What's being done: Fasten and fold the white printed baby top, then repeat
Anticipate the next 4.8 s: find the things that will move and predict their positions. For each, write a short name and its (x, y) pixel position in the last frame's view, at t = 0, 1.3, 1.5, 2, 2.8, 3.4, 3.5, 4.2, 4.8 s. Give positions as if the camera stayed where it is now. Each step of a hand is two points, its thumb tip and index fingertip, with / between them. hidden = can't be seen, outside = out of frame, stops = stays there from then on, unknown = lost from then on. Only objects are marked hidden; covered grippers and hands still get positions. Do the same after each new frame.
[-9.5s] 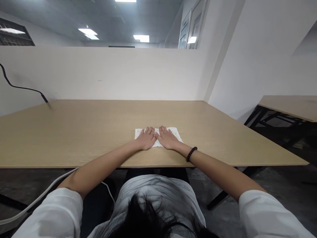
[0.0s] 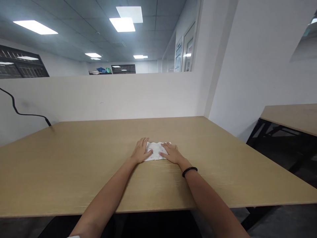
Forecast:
white printed baby top: (156, 151) (155, 233) (154, 237) outside outside outside (154, 236) (155, 226) (156, 227)
left hand: (151, 152)/(150, 142) (154, 227)/(160, 226) (157, 223)/(156, 222) (157, 224)/(154, 228) (159, 237)/(156, 234) (154, 222)/(151, 227) (153, 222)/(153, 224) outside/(158, 236) outside
right hand: (160, 154)/(161, 146) (158, 228)/(152, 221) (160, 223)/(157, 223) (159, 221)/(160, 224) (157, 235)/(159, 233) outside (162, 229)/(161, 228) (161, 229)/(161, 229) (162, 236)/(164, 233)

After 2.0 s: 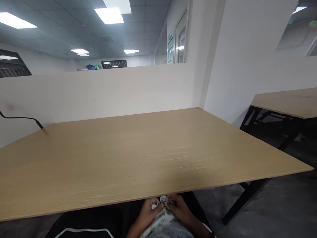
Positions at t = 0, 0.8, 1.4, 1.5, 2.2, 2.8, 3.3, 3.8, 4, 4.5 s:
white printed baby top: (163, 218) (162, 219) (159, 220) (162, 216) (162, 208) (163, 208) (163, 208) (163, 211) stops
left hand: (164, 206)/(161, 210) (167, 216)/(163, 215) (160, 204)/(158, 209) (160, 204)/(160, 207) (163, 220)/(165, 216) (165, 225)/(164, 224) (165, 226)/(165, 225) (166, 220)/(163, 223) (166, 221)/(166, 217) (167, 221)/(165, 222)
right hand: (165, 203)/(166, 206) (165, 215)/(167, 213) (167, 227)/(165, 222) (169, 209)/(168, 209) (168, 209)/(168, 209) (170, 214)/(170, 212) (169, 225)/(170, 222) (171, 222)/(171, 220) (171, 218)/(171, 216) (170, 215)/(171, 214)

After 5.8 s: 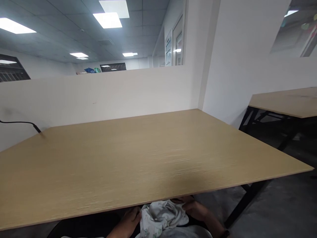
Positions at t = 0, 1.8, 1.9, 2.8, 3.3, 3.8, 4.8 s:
white printed baby top: (161, 216) (169, 205) (161, 172) (164, 161) stops
left hand: (145, 213)/(145, 213) (131, 172)/(123, 179) (141, 141)/(133, 149) (127, 149)/(120, 152) (155, 145)/(156, 144) (157, 149)/(159, 149) (158, 149)/(158, 149)
right hand: (186, 214)/(175, 204) (205, 185)/(209, 186) (182, 141)/(187, 144) (169, 143)/(167, 141) (167, 156)/(171, 152) (170, 154)/(169, 153) (161, 147)/(161, 148)

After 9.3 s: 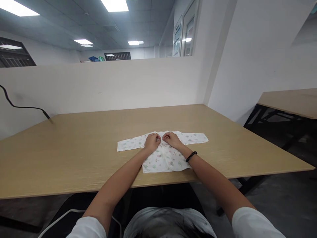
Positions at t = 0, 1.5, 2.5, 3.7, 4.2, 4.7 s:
left hand: (158, 141)/(161, 140) (157, 143)/(160, 146) (162, 146)/(163, 145) stops
right hand: (162, 139)/(163, 140) (162, 149)/(166, 147) (168, 144)/(168, 146) stops

